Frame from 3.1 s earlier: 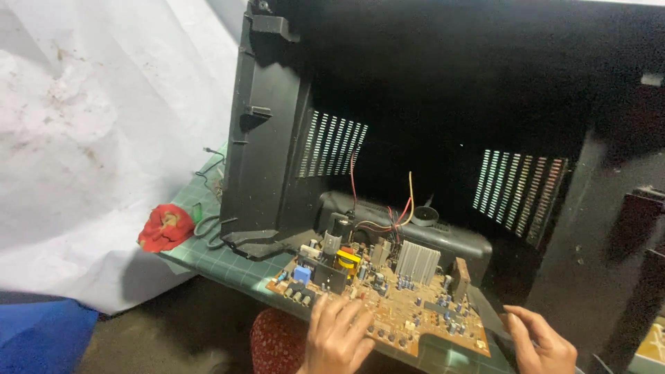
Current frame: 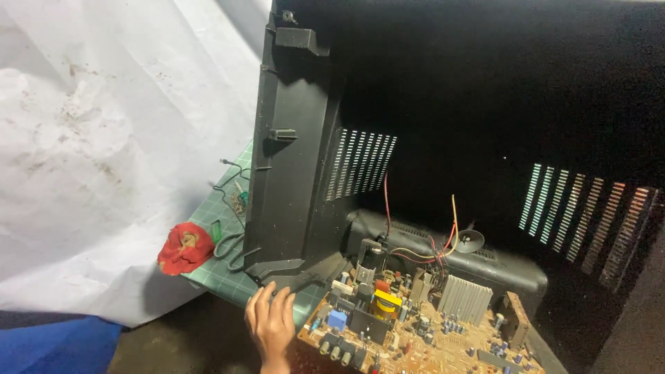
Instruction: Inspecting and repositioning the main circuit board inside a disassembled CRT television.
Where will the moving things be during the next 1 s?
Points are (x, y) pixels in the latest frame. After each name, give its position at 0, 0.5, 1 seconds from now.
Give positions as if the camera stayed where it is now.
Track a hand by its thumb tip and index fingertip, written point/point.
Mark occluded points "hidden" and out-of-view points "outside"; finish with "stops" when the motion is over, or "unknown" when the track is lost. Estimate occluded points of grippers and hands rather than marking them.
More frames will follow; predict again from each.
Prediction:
left hand: (292, 296)/(287, 289) (290, 295)/(287, 290) (295, 326)/(282, 306)

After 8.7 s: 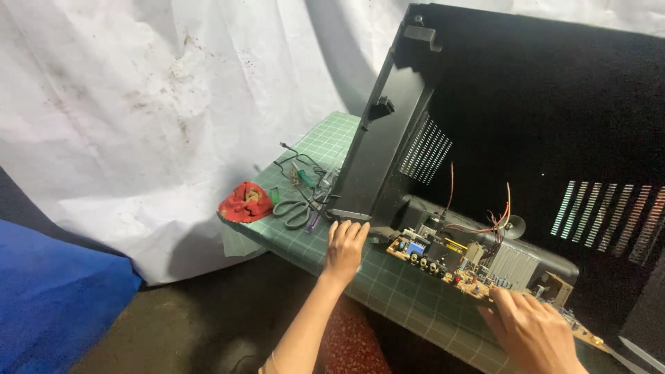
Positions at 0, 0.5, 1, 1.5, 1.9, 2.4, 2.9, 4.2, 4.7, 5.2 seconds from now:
black plastic TV casing: (509, 171) (510, 176) (506, 173) (506, 173) (508, 172) (506, 171) (509, 171) (490, 164) stops
left hand: (354, 238)/(366, 225) (361, 242)/(366, 233) (355, 239)/(365, 233) (357, 238)/(364, 232) (358, 239)/(344, 216) (351, 247)/(341, 243) (366, 252)/(364, 243) (363, 236)/(359, 237) (367, 231)/(364, 228) (357, 253)/(358, 256)
right hand: (483, 311)/(496, 299) (484, 295)/(501, 296) (488, 302)/(500, 298) (488, 299)/(502, 302) (489, 298)/(497, 297) (489, 291)/(500, 288) (488, 297)/(500, 292) (470, 303)/(478, 308) unknown

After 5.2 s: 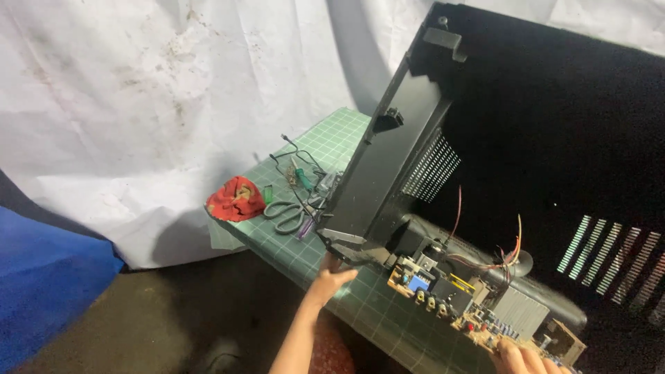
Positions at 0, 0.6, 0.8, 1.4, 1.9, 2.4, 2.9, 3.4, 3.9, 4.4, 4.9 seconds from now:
main circuit board: (480, 317) (488, 291) (491, 275) (498, 257) (506, 247) (501, 250) (494, 253) (484, 268) (474, 299) (486, 329) (507, 329)
black plastic TV casing: (509, 192) (519, 180) (519, 171) (528, 164) (533, 162) (529, 165) (525, 169) (514, 175) (512, 190) (522, 203) (539, 209)
small green circuit board: hidden (385, 249) (385, 249) (385, 249) (385, 249) (388, 245) (337, 223) (305, 208) (295, 216) hidden hidden
left hand: (356, 270)/(356, 271) (369, 238)/(356, 226) (374, 227)/(375, 223) (384, 208)/(375, 218) (391, 267)/(372, 220) (391, 268)/(375, 225) (349, 237)/(317, 194) (317, 216)/(277, 197) (297, 208)/(280, 201) (353, 267)/(346, 247) outside/(476, 342)
right hand: (492, 348)/(501, 346) (516, 310)/(531, 330) (524, 296)/(543, 303) (528, 272)/(547, 270) (537, 263)/(560, 262) (533, 267)/(554, 265) (525, 275)/(549, 272) (496, 292)/(520, 301) (483, 323)/(498, 332) (482, 349)/(482, 352) outside/(509, 359)

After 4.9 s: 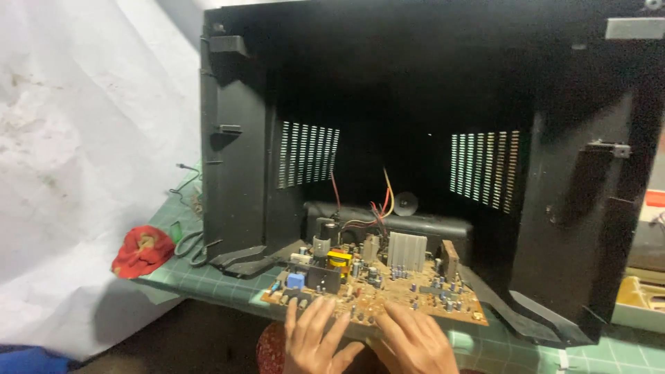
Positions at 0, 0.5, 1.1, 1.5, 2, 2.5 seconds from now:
left hand: (363, 344)/(349, 314) (364, 335)/(354, 309) (355, 329)/(350, 313) (356, 331)/(350, 316) (358, 331)/(349, 316) (363, 328)/(353, 317)
right hand: (368, 338)/(378, 317) (466, 326)/(472, 308) (463, 332)/(476, 312) (468, 328)/(478, 313) (469, 328)/(479, 315) (462, 346)/(470, 334)

